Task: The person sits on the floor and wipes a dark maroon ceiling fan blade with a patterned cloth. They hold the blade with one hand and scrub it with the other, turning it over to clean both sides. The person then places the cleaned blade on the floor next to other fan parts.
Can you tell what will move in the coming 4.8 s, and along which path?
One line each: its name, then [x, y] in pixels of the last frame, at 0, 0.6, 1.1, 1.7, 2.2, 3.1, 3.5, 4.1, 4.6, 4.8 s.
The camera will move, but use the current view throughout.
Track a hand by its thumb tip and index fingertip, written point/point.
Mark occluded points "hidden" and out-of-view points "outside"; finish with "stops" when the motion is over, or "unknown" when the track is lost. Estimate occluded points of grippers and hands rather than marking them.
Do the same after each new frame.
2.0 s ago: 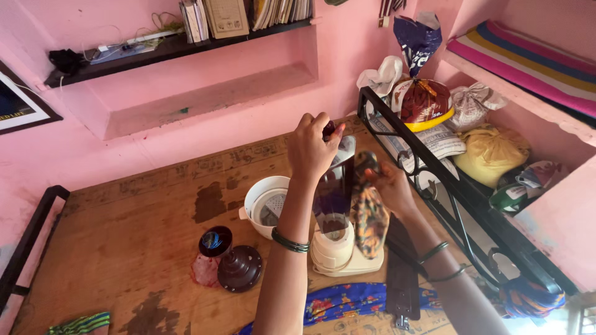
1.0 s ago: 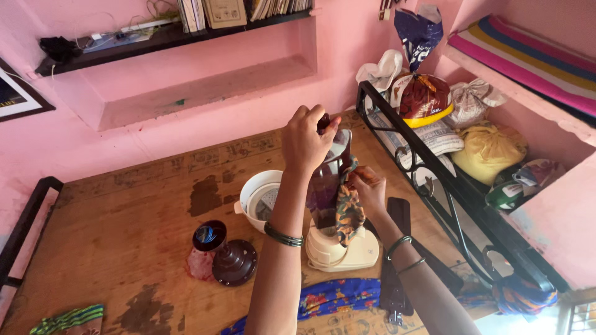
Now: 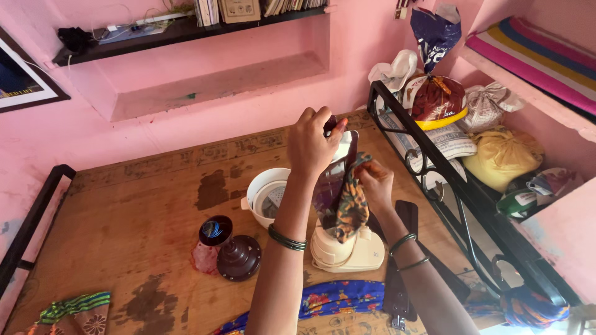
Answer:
patterned orange and black cloth: [351, 203] [357, 216] [366, 232] [345, 208] [343, 206] [335, 203] [335, 200] [354, 227] [351, 232] [347, 227]
dark maroon fan blade: [333, 179] [332, 185] [331, 179] [325, 172] [324, 172] [326, 161] [325, 162] [323, 179] stops
left hand: [347, 122]/[327, 123] [334, 120]/[315, 124] [335, 120]/[317, 125] [329, 125]/[311, 129] [331, 125]/[313, 130] [335, 122]/[316, 125] [334, 124]/[316, 127] [325, 118]/[307, 122] [328, 119]/[310, 124] [329, 119]/[313, 125]
right hand: [360, 168]/[355, 168] [374, 188]/[376, 187] [368, 203]/[363, 196] [351, 173]/[352, 169] [349, 171]/[353, 165] [347, 160]/[352, 158] [349, 156]/[354, 154] [368, 190]/[368, 195] [347, 187]/[347, 159] [348, 186]/[347, 160]

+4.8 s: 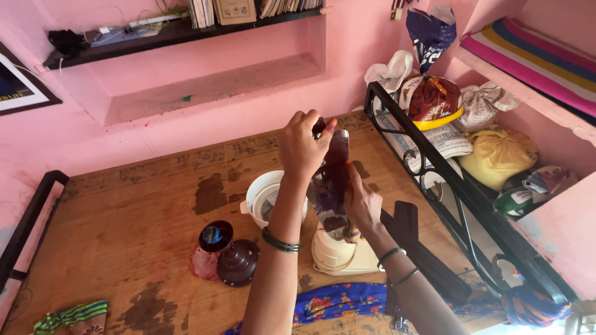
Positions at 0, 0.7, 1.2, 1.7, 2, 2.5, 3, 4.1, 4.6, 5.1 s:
patterned orange and black cloth: [351, 230] [353, 226] [364, 224] [370, 236] [377, 233] [374, 236] [365, 226] [364, 225] [365, 225] [379, 243]
dark maroon fan blade: [330, 179] [333, 177] [333, 182] [335, 185] stops
left hand: [335, 121]/[318, 127] [339, 122]/[320, 127] [337, 122]/[319, 127] [339, 124]/[320, 128] [341, 123]/[322, 129] [345, 124]/[326, 130] stops
right hand: [351, 188]/[351, 162] [353, 186]/[353, 161] [357, 185]/[354, 162] [368, 188]/[375, 187] [380, 192]/[377, 188] [367, 195]/[366, 173] [361, 184]/[356, 168] [361, 191]/[354, 175] [365, 191]/[371, 188] [376, 199]/[375, 200]

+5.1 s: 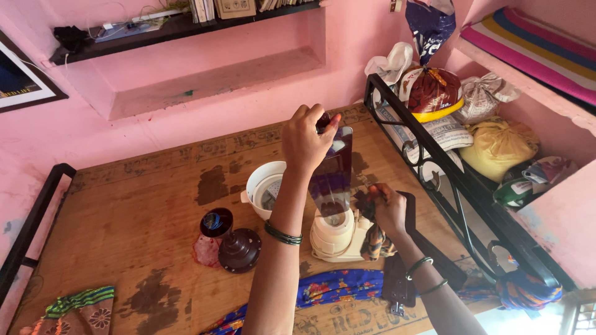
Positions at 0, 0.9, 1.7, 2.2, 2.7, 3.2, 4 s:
patterned orange and black cloth: [374, 231] [358, 201] [345, 195] [346, 176] [342, 204] [342, 176] [340, 212]
dark maroon fan blade: [332, 175] [332, 173] [330, 169] [326, 168] [327, 170] [322, 167] [323, 173]
left hand: [339, 116]/[320, 122] [341, 119]/[320, 122] [341, 119]/[324, 122] [340, 117]/[320, 121] [334, 118]/[317, 121] [331, 116]/[313, 118] [329, 122]/[307, 129]
right hand: [372, 189]/[371, 189] [380, 172]/[380, 158] [349, 174]/[353, 172] [350, 145]/[354, 145] [346, 184]/[350, 185] [344, 145]/[352, 132] [344, 195]/[349, 193]

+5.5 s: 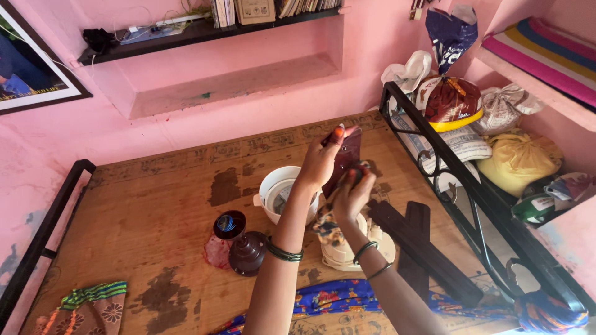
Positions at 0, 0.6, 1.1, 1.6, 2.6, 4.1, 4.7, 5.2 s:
patterned orange and black cloth: [332, 219] [358, 219] [388, 227] [411, 220] [437, 224] [347, 216] [370, 180] [382, 190]
dark maroon fan blade: [343, 163] [348, 200] [350, 206] [355, 204] [297, 194] [305, 178] [346, 193] [350, 206]
left hand: [341, 129]/[355, 128] [280, 177]/[302, 173] [258, 200]/[290, 181] [251, 194]/[283, 177] [303, 205]/[321, 193] [292, 197]/[317, 165] [331, 209]/[352, 184] [306, 197]/[333, 172]
right hand: [352, 168]/[359, 166] [355, 173]/[360, 168] [353, 192]/[360, 173] [367, 228]/[366, 204] [378, 218]/[380, 187] [364, 219]/[358, 201] [320, 159]/[317, 114] [311, 153]/[306, 120]

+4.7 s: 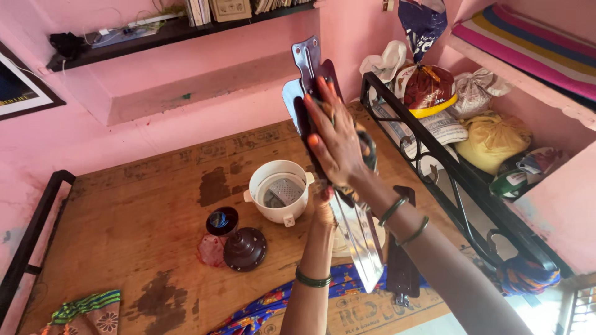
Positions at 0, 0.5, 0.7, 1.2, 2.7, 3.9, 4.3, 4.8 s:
patterned orange and black cloth: [361, 154] [372, 165] [376, 202] [376, 262] [500, 278] [487, 284] [477, 277] [481, 284]
dark maroon fan blade: [337, 177] [342, 188] [318, 176] [292, 167] [449, 213] [437, 221] stops
dark maroon fan blade: [419, 235] [419, 235] [419, 235] [419, 235] [419, 235] [419, 235] [410, 221] [410, 226]
left hand: [325, 189]/[343, 166] [300, 179]/[324, 155] [280, 176]/[318, 139] [262, 179]/[290, 131] [420, 245]/[420, 246] [441, 270]/[432, 269] [445, 260]/[426, 252] [431, 260]/[425, 261]
right hand: [314, 137]/[309, 95] [303, 135]/[297, 103] [307, 181]/[304, 149] [358, 222]/[364, 200] [477, 240]/[478, 232] [473, 242]/[473, 238] [469, 250]/[468, 246] [457, 260]/[453, 258]

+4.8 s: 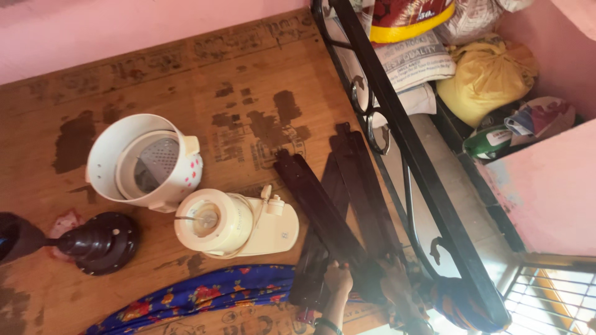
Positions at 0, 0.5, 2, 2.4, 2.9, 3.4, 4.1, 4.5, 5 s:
patterned orange and black cloth: [396, 298] [375, 312] [208, 219] [212, 244] [118, 300] outside outside outside outside
dark maroon fan blade: [326, 219] [312, 241] outside outside outside outside outside outside outside
left hand: [345, 262]/[340, 261] [316, 284]/[313, 290] outside outside outside outside outside outside outside
right hand: [376, 264]/[374, 257] [357, 258]/[350, 249] [175, 240]/[170, 227] [232, 218]/[233, 197] [108, 255]/[116, 224] outside outside outside outside

